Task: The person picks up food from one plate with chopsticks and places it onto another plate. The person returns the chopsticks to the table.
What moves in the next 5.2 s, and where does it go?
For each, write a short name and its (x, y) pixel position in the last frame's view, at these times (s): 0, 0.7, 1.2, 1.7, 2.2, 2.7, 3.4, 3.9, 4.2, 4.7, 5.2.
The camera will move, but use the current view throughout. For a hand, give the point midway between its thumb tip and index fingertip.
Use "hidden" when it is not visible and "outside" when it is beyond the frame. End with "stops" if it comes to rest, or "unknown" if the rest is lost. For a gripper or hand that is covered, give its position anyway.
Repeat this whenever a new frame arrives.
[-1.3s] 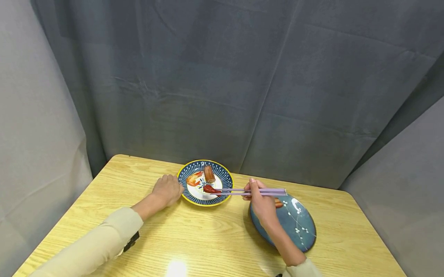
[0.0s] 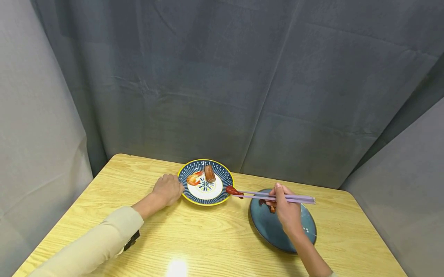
purple chopsticks: (276, 197) (286, 203) (292, 204) (296, 205) (301, 208) (304, 209) (306, 213) (308, 216) (309, 215) (310, 214) (308, 205)
dark red chicken drumstick: (234, 192) (242, 198) (249, 199) (253, 200) (257, 201) (259, 203) (262, 209) stops
right hand: (278, 188) (286, 194) (293, 195) (298, 196) (303, 197) (305, 198) (308, 202) (309, 204) (309, 204) (310, 203) (308, 194)

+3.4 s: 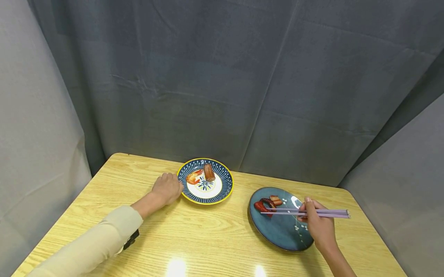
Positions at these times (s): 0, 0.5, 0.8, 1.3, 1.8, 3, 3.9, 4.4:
purple chopsticks: (306, 212) (307, 215) (308, 214) (309, 213) (308, 204) (277, 185) (256, 176) (251, 174)
right hand: (308, 201) (308, 203) (309, 203) (310, 202) (308, 194) (279, 176) (260, 167) (255, 165)

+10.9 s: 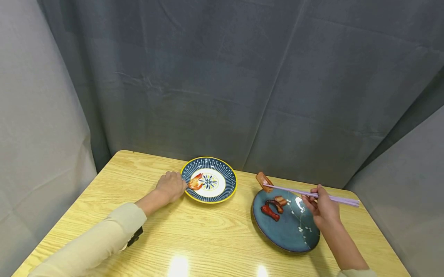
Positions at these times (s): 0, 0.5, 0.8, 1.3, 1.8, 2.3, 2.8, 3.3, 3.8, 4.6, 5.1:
purple chopsticks: (312, 194) (322, 200) (328, 204) (338, 210) (343, 219) (348, 224) (348, 224) (348, 224) (350, 219) (314, 197) (294, 187)
large brown pork piece: (264, 182) (272, 185) (278, 188) (287, 194) (292, 202) (297, 207) stops
right hand: (319, 186) (329, 192) (334, 196) (343, 203) (348, 211) (353, 216) (352, 215) (352, 216) (353, 210) (316, 188) (297, 178)

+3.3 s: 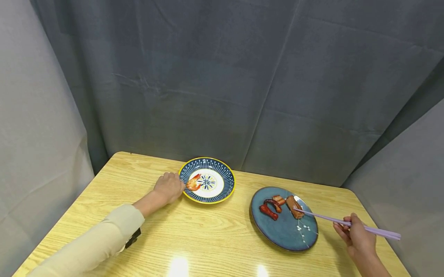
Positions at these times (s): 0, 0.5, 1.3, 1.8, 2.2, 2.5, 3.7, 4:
purple chopsticks: (346, 222) (348, 218) (312, 196) (292, 186) (280, 180) (273, 178) (248, 171) (242, 171)
right hand: (350, 214) (351, 208) (314, 187) (295, 177) (283, 171) (278, 170) (254, 164) (248, 164)

